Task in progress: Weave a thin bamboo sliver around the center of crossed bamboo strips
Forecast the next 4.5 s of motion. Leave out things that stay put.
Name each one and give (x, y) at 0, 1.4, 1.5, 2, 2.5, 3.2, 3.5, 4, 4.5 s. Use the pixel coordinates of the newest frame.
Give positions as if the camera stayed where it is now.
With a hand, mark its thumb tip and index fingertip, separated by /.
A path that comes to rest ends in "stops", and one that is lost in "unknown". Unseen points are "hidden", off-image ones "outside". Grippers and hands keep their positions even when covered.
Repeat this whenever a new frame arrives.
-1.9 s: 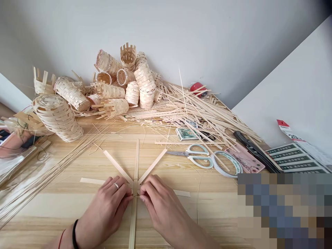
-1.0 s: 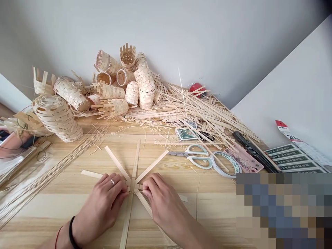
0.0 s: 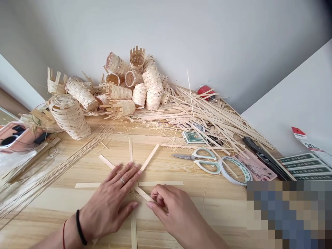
star of crossed bamboo strips: (133, 185) (141, 164) (139, 166) (118, 180) (116, 206) (118, 204) (121, 197) (123, 192) (131, 184)
thin bamboo sliver: (136, 193) hidden hidden (121, 184) (122, 194) (122, 210) (123, 203) (124, 199) (132, 193)
white-handled scissors: (199, 160) (199, 160) (199, 160) (199, 160) (199, 160) (195, 152) (192, 154) (184, 158) (188, 158)
left hand: (135, 200)/(144, 172) (94, 155)/(107, 144) (95, 159)/(110, 146) (119, 179)/(120, 194) (118, 212)/(117, 211) (121, 205)/(131, 204) (122, 196)/(126, 203) (122, 196)/(134, 183) (127, 186)/(133, 198)

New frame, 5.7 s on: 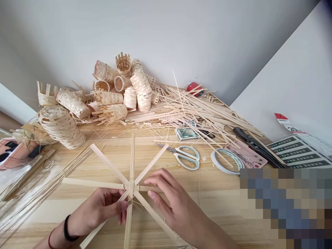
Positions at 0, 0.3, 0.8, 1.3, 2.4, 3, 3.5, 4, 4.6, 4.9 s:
star of crossed bamboo strips: (131, 189) (131, 186) (135, 193) (136, 190) (135, 195) stops
thin bamboo sliver: (133, 200) (133, 197) (135, 203) (136, 201) (135, 203) (136, 204) stops
left hand: (131, 203)/(128, 215) (131, 196)/(130, 213) (133, 208)/(132, 223) (126, 215)/(104, 231) (129, 205)/(133, 215) (131, 203)/(134, 208) (131, 202)/(132, 211) (129, 206)/(130, 210) (134, 204)/(139, 188) (134, 204)/(140, 190)
right hand: (152, 192)/(145, 188) (140, 206)/(144, 198) (141, 205)/(140, 208) (143, 201)/(142, 208) (143, 204)/(140, 212) (142, 203)/(140, 209) (144, 201)/(142, 209) (145, 203)/(144, 209) (146, 198)/(141, 199) (146, 199)/(136, 191)

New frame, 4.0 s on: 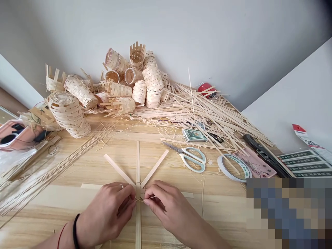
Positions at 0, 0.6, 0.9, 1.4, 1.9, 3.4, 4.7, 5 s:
star of crossed bamboo strips: (139, 190) (138, 191) (138, 191) (145, 181) (144, 185) (141, 185) stops
thin bamboo sliver: (139, 200) (139, 200) (141, 200) (147, 190) (144, 193) (141, 194) stops
left hand: (132, 200)/(133, 204) (136, 198)/(142, 183) (136, 198)/(144, 186) (124, 186)/(131, 184) (128, 183)/(134, 184) (128, 186)/(134, 184) (131, 186)/(135, 192) (128, 187)/(134, 179)
right hand: (148, 198)/(147, 205) (149, 194)/(145, 195) (149, 195)/(140, 186) (157, 185)/(150, 186) (156, 185)/(153, 188) (154, 188)/(146, 185) (150, 188)/(145, 190) (152, 189)/(145, 178)

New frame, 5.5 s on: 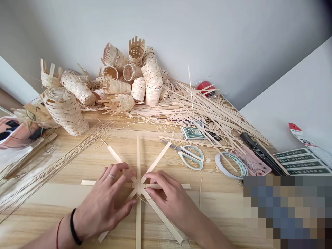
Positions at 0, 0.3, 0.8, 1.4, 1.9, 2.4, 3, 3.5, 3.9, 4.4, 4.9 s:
left hand: (130, 194)/(133, 178) (126, 185)/(133, 185) (129, 187)/(136, 188) (129, 198)/(136, 172) (130, 198)/(138, 177) (130, 195)/(137, 175) (129, 199)/(136, 203) (131, 194)/(134, 200) (132, 193)/(133, 202) (127, 192)/(132, 202) (127, 194)/(132, 202)
right hand: (150, 188)/(143, 181) (150, 187)/(145, 184) (149, 188)/(140, 182) (142, 207)/(138, 171) (142, 210)/(136, 176) (143, 212)/(142, 197) (144, 201)/(143, 206) (140, 200)/(140, 204) (143, 195)/(144, 206) (146, 195)/(146, 206) (148, 195)/(147, 203)

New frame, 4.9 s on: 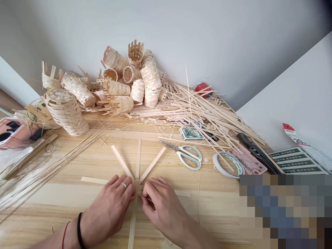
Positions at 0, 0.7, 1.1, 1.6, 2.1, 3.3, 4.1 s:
left hand: (127, 194)/(132, 201) (134, 193)/(136, 199) (131, 192)/(133, 200) (129, 192)/(132, 199) (129, 193)/(133, 199) (129, 191)/(129, 194) (129, 193)/(129, 202)
right hand: (148, 194)/(147, 202) (142, 194)/(142, 202) (148, 187)/(148, 195) (150, 185)/(145, 191) (147, 189)/(145, 195) (145, 193)/(144, 199) (146, 192)/(146, 200)

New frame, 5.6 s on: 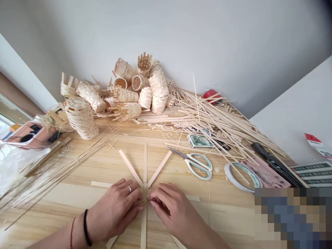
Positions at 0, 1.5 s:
left hand: (140, 204)/(140, 207) (94, 143)/(91, 143)

